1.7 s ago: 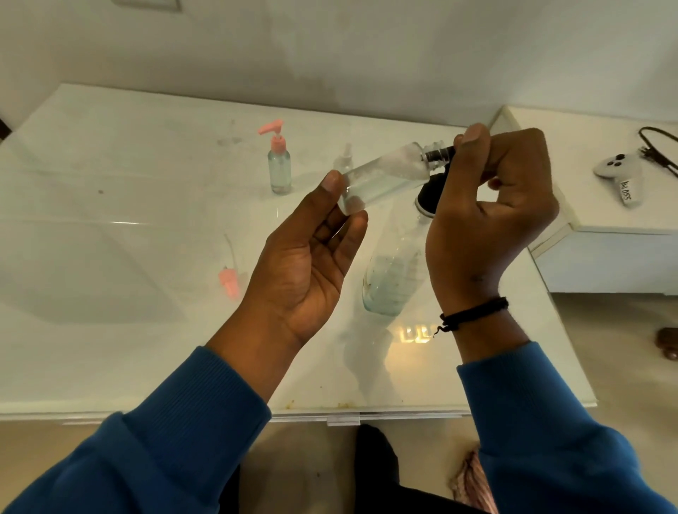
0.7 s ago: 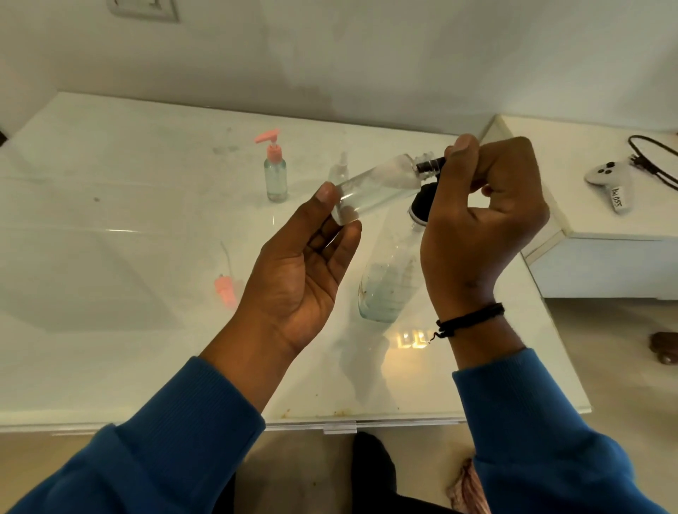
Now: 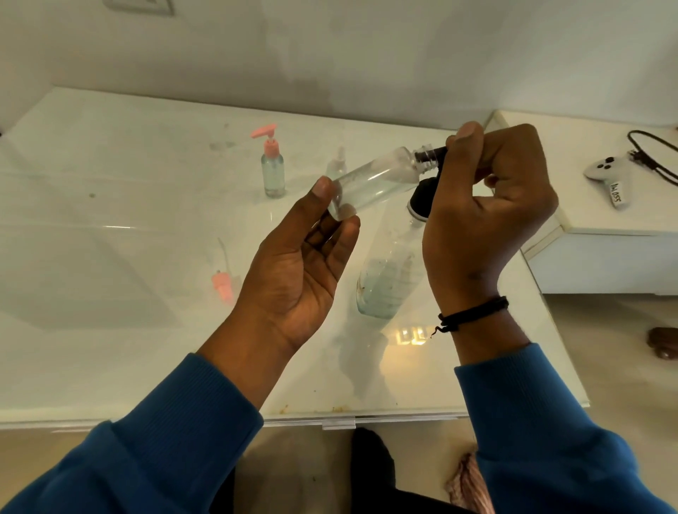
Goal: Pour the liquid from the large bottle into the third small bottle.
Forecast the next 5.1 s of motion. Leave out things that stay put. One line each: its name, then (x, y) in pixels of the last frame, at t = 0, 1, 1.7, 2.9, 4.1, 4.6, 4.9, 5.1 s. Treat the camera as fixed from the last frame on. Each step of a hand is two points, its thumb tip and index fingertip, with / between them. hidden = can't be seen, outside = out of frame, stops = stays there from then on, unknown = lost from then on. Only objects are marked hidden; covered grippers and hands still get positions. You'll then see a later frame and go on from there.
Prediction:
right hand: (480, 132)/(456, 177) (481, 127)/(457, 171) (475, 139)/(451, 179) (481, 127)/(457, 167) (471, 146)/(447, 174) (479, 134)/(456, 168) (481, 129)/(456, 165) (471, 145)/(447, 172)

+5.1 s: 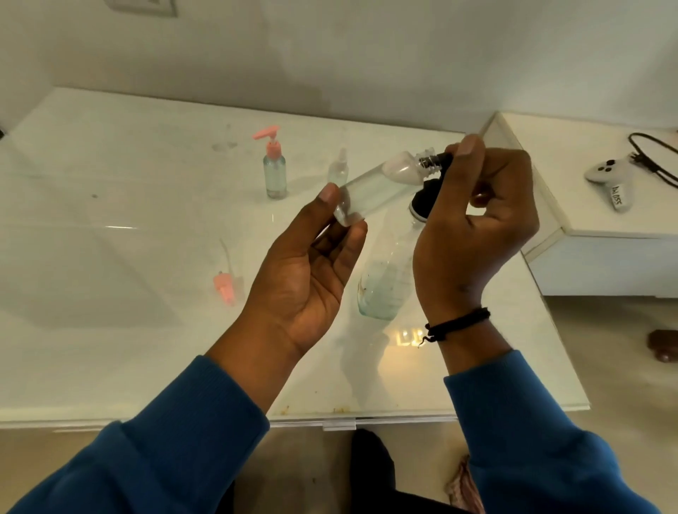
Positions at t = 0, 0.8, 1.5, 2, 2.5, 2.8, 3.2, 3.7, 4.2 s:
small clear bottle: (380, 188) (381, 186) (380, 188) (382, 186) (379, 189) (381, 186) (379, 188) (372, 190) (353, 178)
left hand: (335, 195)/(350, 190) (335, 196)/(351, 190) (335, 197)/(350, 192) (338, 197)/(351, 189) (335, 197)/(350, 192) (335, 197)/(353, 192) (333, 198)/(351, 192) (330, 202)/(344, 199) (318, 202)/(344, 199)
right hand: (474, 147)/(451, 174) (484, 137)/(456, 171) (479, 145)/(454, 176) (481, 147)/(454, 176) (475, 149)/(451, 177) (475, 143)/(452, 175) (476, 138)/(453, 172) (477, 131)/(456, 167) (459, 121)/(451, 143)

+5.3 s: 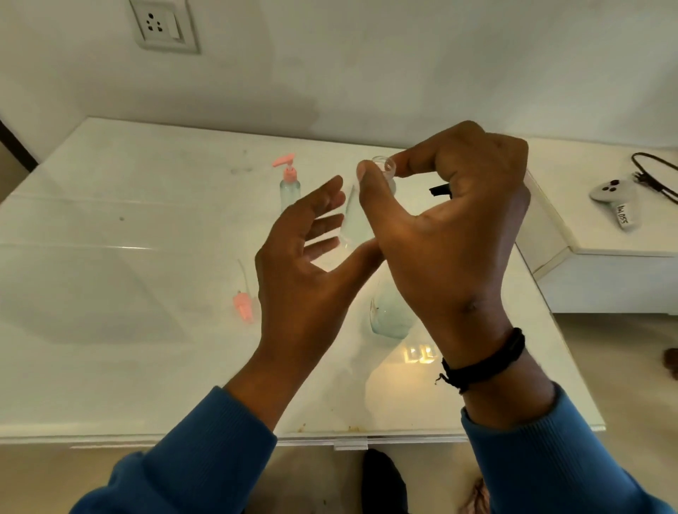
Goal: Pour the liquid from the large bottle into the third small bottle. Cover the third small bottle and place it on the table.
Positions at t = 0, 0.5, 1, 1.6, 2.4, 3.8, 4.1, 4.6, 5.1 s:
small clear bottle: (362, 201) (301, 205) (233, 198) (257, 207) (196, 167) hidden hidden hidden hidden
pink spray cap with tube: (243, 305) (243, 305) (243, 305) (258, 280) (291, 226) hidden hidden hidden hidden
left hand: (379, 232)/(336, 187) (326, 217)/(290, 178) (259, 202)/(223, 173) (283, 215)/(250, 187) (247, 194)/(197, 129) unknown
right hand: (367, 154)/(390, 172) (327, 172)/(346, 174) (274, 307)/(248, 292) (272, 317)/(256, 313) (278, 235)/(289, 186) unknown

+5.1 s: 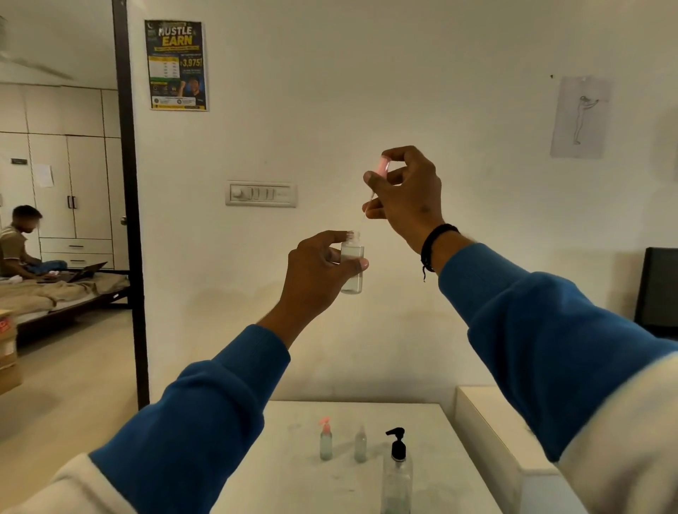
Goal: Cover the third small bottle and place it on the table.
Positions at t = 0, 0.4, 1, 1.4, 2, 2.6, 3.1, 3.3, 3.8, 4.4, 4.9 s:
small clear bottle: (352, 265) (350, 264) (349, 270) (348, 273) (359, 271) (358, 277) (355, 283) (350, 282) (350, 280) (352, 281) (345, 276)
pink spray cap with tube: (382, 167) (360, 194) (355, 224) (352, 227) (363, 225) (361, 232) (357, 238) (352, 239) (351, 238) (350, 239) (355, 240)
left hand: (365, 258)/(346, 233) (364, 255)/(345, 234) (364, 258)/(349, 239) (361, 260)/(344, 242) (370, 259)/(353, 241) (370, 265)/(352, 248) (366, 271)/(348, 255) (363, 271)/(345, 255) (363, 269)/(344, 254) (360, 271)/(346, 258) (361, 266)/(348, 264)
right hand: (369, 174)/(384, 156) (345, 199)/(360, 178) (342, 230)/(354, 208) (350, 233)/(352, 214) (360, 232)/(362, 211) (351, 237)/(361, 221) (343, 243)/(354, 228) (349, 247)/(352, 229) (348, 247)/(351, 228) (341, 246)/(346, 230) (340, 247)/(354, 231)

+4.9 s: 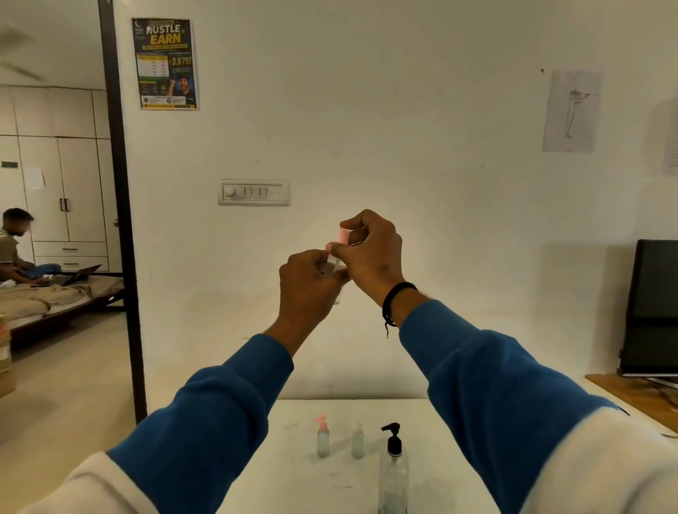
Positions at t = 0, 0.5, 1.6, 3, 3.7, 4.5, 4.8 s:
small clear bottle: (335, 272) (340, 280) (337, 289) (328, 304) (311, 367) (293, 461) (291, 445)
pink spray cap with tube: (344, 236) (340, 238) (334, 245) (325, 263) (310, 350) (291, 445) (291, 430)
left hand: (351, 262)/(338, 260) (352, 265)/(338, 263) (341, 269)/(335, 268) (335, 278)/(326, 277) (310, 362)/(308, 352) (292, 459)/(293, 450) (288, 445)/(291, 438)
right hand: (330, 244)/(343, 228) (330, 246)/(339, 233) (323, 256)/(331, 242) (320, 273)/(325, 250) (303, 355)/(310, 354) (289, 449)/(294, 446) (290, 444)/(293, 436)

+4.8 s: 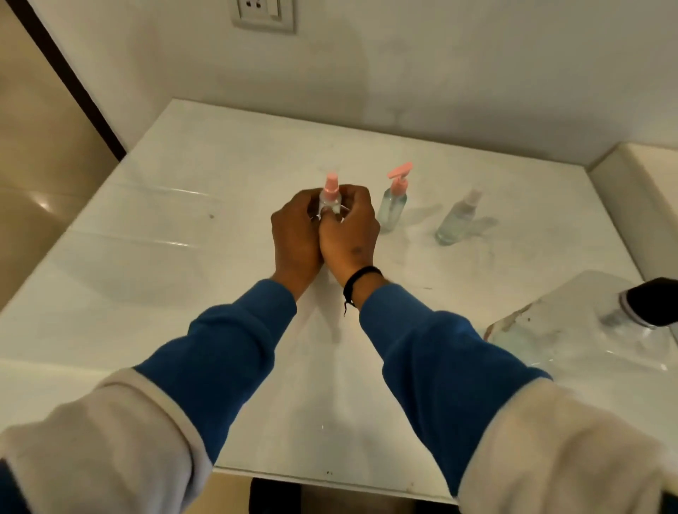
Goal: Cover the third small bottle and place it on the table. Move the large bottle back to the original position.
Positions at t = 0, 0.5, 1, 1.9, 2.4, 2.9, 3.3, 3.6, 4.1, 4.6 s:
large clear bottle with black pump: (583, 334) (583, 334) (583, 334) (583, 334) (583, 334) (572, 331) (583, 303) (580, 253) (563, 204) (557, 198)
left hand: (325, 207)/(330, 196) (316, 206)/(323, 200) (302, 257)/(296, 232) outside/(645, 337) (587, 442)/(544, 365) (559, 372)/(536, 316) (553, 336)/(540, 306) (543, 286)/(539, 268) (523, 244)/(526, 228) (515, 255)/(512, 218)
right hand: (329, 206)/(334, 193) (321, 210)/(333, 181) (308, 245)/(342, 218) outside outside (553, 360)/(592, 321) (546, 321)/(590, 302) (545, 270)/(574, 263) (531, 223)/(559, 215) (521, 223)/(548, 214)

